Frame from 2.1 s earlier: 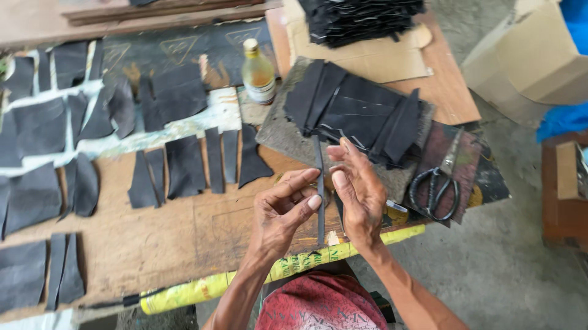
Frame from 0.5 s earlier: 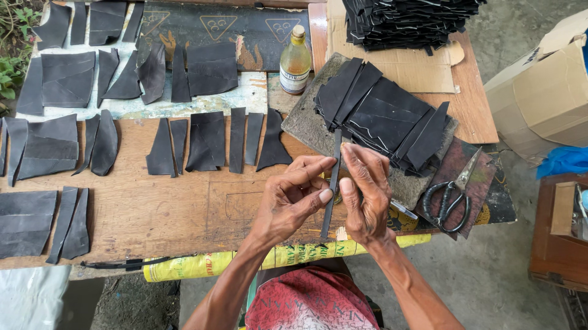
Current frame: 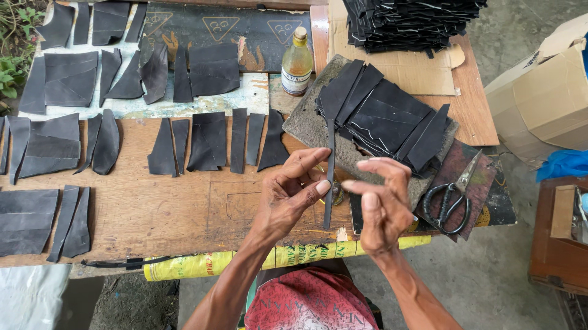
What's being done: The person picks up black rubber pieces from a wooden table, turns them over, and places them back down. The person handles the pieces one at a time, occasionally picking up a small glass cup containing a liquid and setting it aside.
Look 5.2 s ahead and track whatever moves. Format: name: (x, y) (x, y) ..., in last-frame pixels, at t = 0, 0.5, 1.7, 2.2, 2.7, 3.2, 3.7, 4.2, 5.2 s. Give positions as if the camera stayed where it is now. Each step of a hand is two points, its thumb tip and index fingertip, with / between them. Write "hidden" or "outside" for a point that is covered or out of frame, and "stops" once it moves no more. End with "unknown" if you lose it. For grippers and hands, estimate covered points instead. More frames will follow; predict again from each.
thin black rubber strip: (330, 174) (333, 162) (319, 144) (300, 136) (294, 150) (299, 147) stops
left hand: (329, 189)/(327, 150) (334, 193)/(326, 139) (323, 176)/(309, 122) (308, 168)/(289, 117) (299, 182)/(284, 129) (304, 179)/(288, 126) (307, 180)/(291, 126) (302, 173)/(284, 121) (302, 174)/(286, 125)
right hand: (360, 193)/(350, 176) (341, 196)/(340, 157) (328, 208)/(331, 181) (339, 202)/(335, 187) (321, 195)/(316, 188) (320, 202)/(317, 164) (318, 205)/(314, 166) (317, 211)/(310, 180) (327, 224)/(316, 195)

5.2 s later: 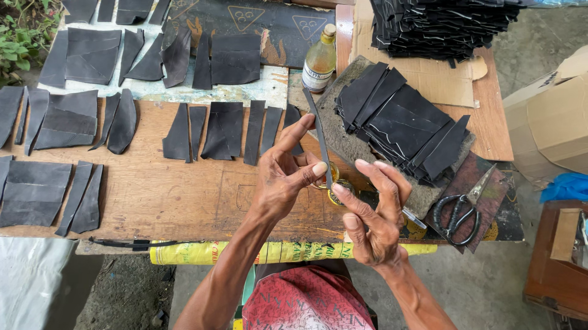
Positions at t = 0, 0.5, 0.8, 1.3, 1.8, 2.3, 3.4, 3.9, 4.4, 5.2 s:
thin black rubber strip: (322, 138) (339, 163) (344, 178) (325, 140) (329, 161) (316, 170) (309, 189) (319, 190) stops
left hand: (324, 167)/(311, 117) (335, 199)/(334, 139) (334, 215)/(342, 155) (336, 171)/(315, 121) (314, 187)/(304, 167) (300, 185)/(300, 166) (305, 205)/(307, 173) (317, 210)/(318, 170) stops
right hand: (346, 217)/(336, 189) (357, 187)/(345, 148) (364, 176)/(359, 135) (347, 193)/(367, 150) (361, 170)/(383, 107) (348, 179)/(339, 137) (348, 189)/(330, 184) (335, 179)/(336, 150) (337, 179)/(337, 143) (339, 173)/(339, 144)

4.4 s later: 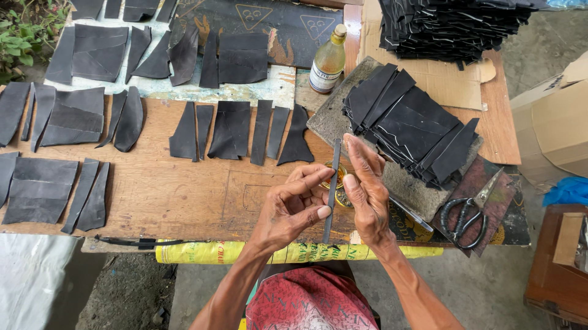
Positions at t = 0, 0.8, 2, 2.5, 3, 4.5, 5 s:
thin black rubber strip: (333, 191) (332, 190) (337, 190) (337, 192) (337, 191) (322, 202) (322, 199)
left hand: (329, 212)/(330, 171) (328, 211)/(331, 171) (326, 213)/(340, 178) (331, 213)/(339, 177) (330, 211)/(341, 177) (306, 221)/(324, 182) (309, 219)/(322, 179)
right hand: (347, 178)/(347, 142) (349, 173)/(349, 143) (357, 149)/(369, 112) (358, 149)/(375, 113) (356, 150)/(375, 116) (372, 156)/(398, 138) (355, 192)/(360, 169)

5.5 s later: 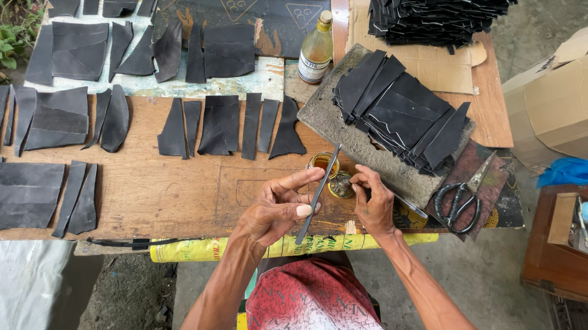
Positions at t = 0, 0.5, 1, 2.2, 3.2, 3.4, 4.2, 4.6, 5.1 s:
thin black rubber strip: (318, 192) (322, 192) (328, 190) (321, 180) (325, 161) (321, 155) (312, 147) (309, 142) (304, 142)
left hand: (304, 213)/(316, 172) (315, 213)/(321, 170) (324, 210)/(327, 168) (317, 214)/(317, 159) (326, 204)/(318, 141) (325, 198)/(315, 136) (319, 186)/(305, 126) (316, 181)/(301, 123) (307, 181)/(296, 126)
right hand: (355, 184)/(359, 164) (358, 179)/(360, 159) (339, 185)/(340, 148) (348, 180)/(331, 176) (335, 186)/(332, 156) (337, 188)/(330, 160) (329, 198)/(321, 170) (333, 194)/(321, 176) (333, 196)/(313, 191)

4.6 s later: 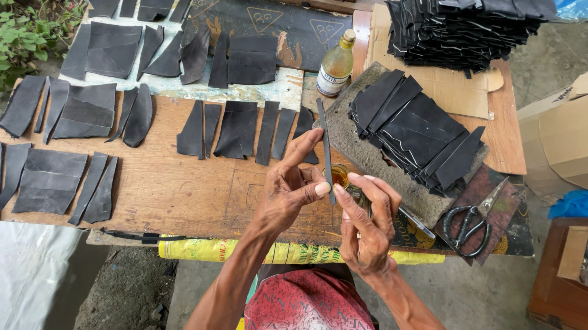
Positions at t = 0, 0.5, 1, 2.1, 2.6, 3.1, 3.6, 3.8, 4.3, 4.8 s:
thin black rubber strip: (327, 151) (322, 151) (331, 188) (301, 78) (318, 92) (288, 48) stops
left hand: (331, 190)/(320, 133) (322, 189)/(315, 135) (321, 231)/(331, 166) (287, 108)/(280, 59) (294, 111)/(304, 72) (280, 65)/(287, 55) (282, 67)/(287, 58) (283, 66)/(286, 59) (280, 64)/(289, 56) (280, 54)/(278, 53)
right hand: (346, 204)/(336, 186) (346, 206)/(327, 200) (352, 168)/(340, 147) (353, 153)/(371, 117) (352, 91)/(380, 40) (356, 140)/(372, 101) (355, 152)/(369, 119) (357, 154)/(371, 121) (361, 158)/(375, 126) (362, 161)/(376, 129)

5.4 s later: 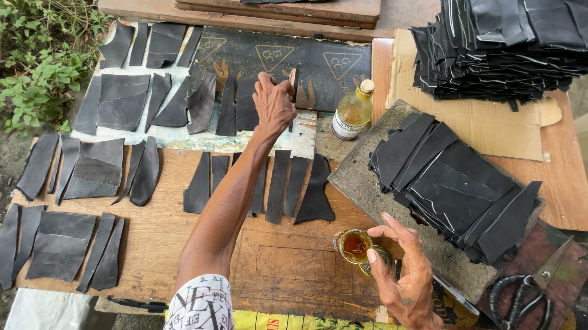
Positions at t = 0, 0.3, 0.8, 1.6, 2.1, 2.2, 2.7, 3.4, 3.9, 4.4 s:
wide tapered black rubber piece: (509, 223) (509, 223) (509, 223) (506, 204) (534, 232) (494, 260) (316, 237) (331, 280) (339, 285) (333, 275)
left hand: (289, 106)/(289, 96) (287, 99)/(290, 99) (264, 82)/(269, 85) (437, 287)/(440, 253) (459, 274)/(464, 260) (465, 290)/(476, 270) (313, 255)/(313, 223) (332, 323)/(328, 249) (343, 329)/(337, 253) (339, 317)/(329, 243)
right hand: (371, 254)/(386, 216) (373, 254)/(386, 218) (383, 265)/(395, 228) (516, 216)/(562, 210) (549, 244)/outside (513, 251)/(586, 208) (373, 267)/(356, 259) (364, 263)/(357, 245) (366, 270)/(366, 232) (363, 301)/(362, 260)

